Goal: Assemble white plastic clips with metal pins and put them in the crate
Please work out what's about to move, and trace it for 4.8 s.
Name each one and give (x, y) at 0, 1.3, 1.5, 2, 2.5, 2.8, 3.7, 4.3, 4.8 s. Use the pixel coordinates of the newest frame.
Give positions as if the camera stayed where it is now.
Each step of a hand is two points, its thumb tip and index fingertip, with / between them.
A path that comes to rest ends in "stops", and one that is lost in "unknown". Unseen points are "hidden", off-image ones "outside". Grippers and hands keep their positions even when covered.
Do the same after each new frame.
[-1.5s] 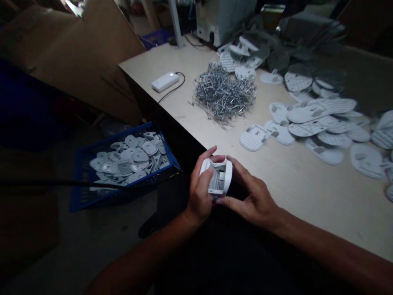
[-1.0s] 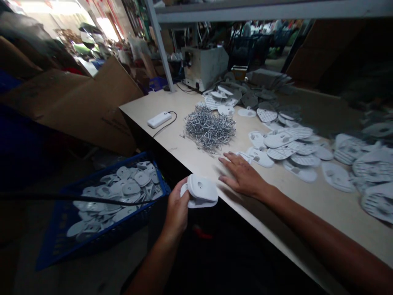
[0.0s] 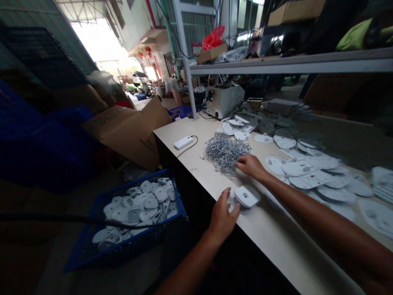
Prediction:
right hand: (235, 163)/(235, 166) (240, 171)/(237, 161) (244, 169)/(244, 160) (254, 153)/(255, 155) (246, 157)/(246, 160) (250, 154)/(250, 158) (228, 167)/(228, 169) (239, 161)/(244, 160) (240, 165)/(243, 164)

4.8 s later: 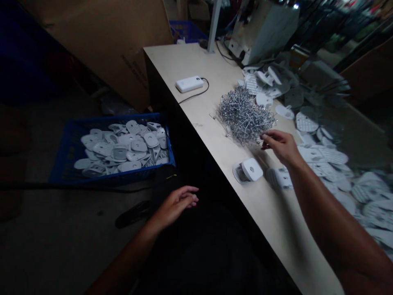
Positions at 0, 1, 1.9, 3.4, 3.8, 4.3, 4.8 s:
metal spring pin: hidden hidden (263, 142) (301, 209) (268, 217) (262, 224) (256, 210)
left hand: (197, 195)/(199, 192) (201, 196)/(202, 191) (202, 196)/(203, 191) (260, 190)/(258, 171) (274, 226)/(272, 217) (261, 225)/(254, 220) (255, 211)/(249, 210)
right hand: (260, 138)/(260, 137) (259, 146)/(256, 142) (265, 134)/(268, 136) (308, 211)/(307, 207) (277, 222)/(272, 218) (261, 234)/(253, 224) (265, 217)/(261, 207)

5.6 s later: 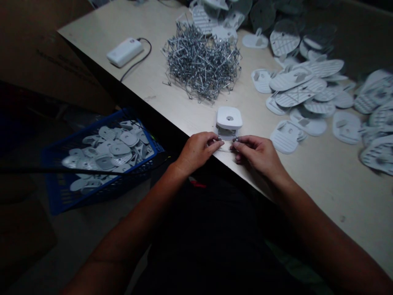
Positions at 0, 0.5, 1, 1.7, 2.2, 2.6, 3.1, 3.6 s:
white plastic clip: (228, 121) (228, 121) (226, 121) (228, 138) (229, 137) (227, 136) (228, 136) (211, 146)
metal spring pin: (227, 144) (227, 142) (226, 140) (231, 157) (229, 151) hidden hidden hidden
left hand: (223, 143)/(222, 144) (221, 142)/(218, 130) (223, 138)/(220, 136) (225, 155)/(227, 136) (220, 149)/(224, 136) (219, 147)/(224, 135) (220, 148)/(224, 134) (204, 160)/(210, 142)
right hand: (232, 144)/(233, 143) (233, 141)/(237, 139) (232, 136)/(241, 135) (236, 154)/(237, 145) (242, 145)/(242, 138) (238, 144)/(236, 134) (241, 141)/(237, 133) (223, 152)/(223, 140)

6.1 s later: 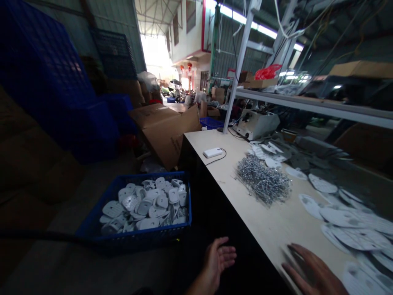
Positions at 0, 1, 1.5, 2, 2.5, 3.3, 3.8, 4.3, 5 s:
left hand: (220, 239)/(227, 239) (213, 239)/(221, 242) (221, 245)/(223, 246) (240, 268)/(238, 274) (252, 287)/(248, 289) (252, 254)/(249, 253) (238, 179)/(232, 174) (251, 179)/(247, 182) (247, 196)/(240, 185)

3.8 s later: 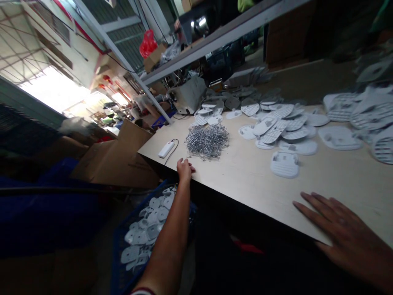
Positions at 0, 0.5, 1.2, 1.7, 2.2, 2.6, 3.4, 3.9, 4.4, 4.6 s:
white ribbed plastic clip half: (285, 164) (285, 164) (285, 164) (285, 164) (285, 164) (285, 164) (281, 166) (262, 187) (239, 217) (230, 221)
white plastic clip half: hidden hidden hidden hidden hidden (356, 167) (379, 175) stops
left hand: (186, 158)/(184, 158) (198, 150)/(199, 153) (197, 167)/(190, 162) (207, 185)/(202, 176) (220, 201)/(215, 189) (236, 215)/(231, 202) (248, 241)/(250, 229) (241, 209)/(250, 203) (229, 198)/(245, 194) (218, 202)/(233, 198)
right hand: (316, 232)/(298, 206) (316, 232)/(296, 205) (312, 201)/(308, 176) (305, 149)/(309, 138) (370, 150)/outside (339, 170)/(347, 150) (291, 166)/(291, 159) (272, 180)/(271, 179) (283, 202)/(281, 188) (353, 187)/(353, 169)

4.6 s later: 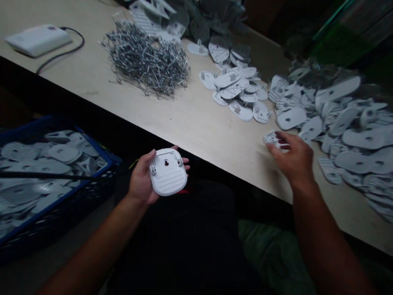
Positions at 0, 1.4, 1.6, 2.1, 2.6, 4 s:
white ribbed plastic clip half: (168, 171) (172, 172) (177, 168) (178, 162) (177, 157) (176, 161)
white plastic clip half: (274, 140) (246, 138) (247, 136) (228, 139) (206, 155) (196, 163)
left hand: (157, 149)/(177, 148) (161, 145)/(185, 145) (167, 139)/(188, 141) (167, 134)/(184, 132) (166, 136)/(179, 128) (162, 139)/(182, 135)
right hand: (268, 145)/(272, 133) (261, 130)/(260, 129) (241, 134)/(256, 125) (224, 150)/(233, 124) (210, 173)/(204, 135) (189, 193)/(203, 138)

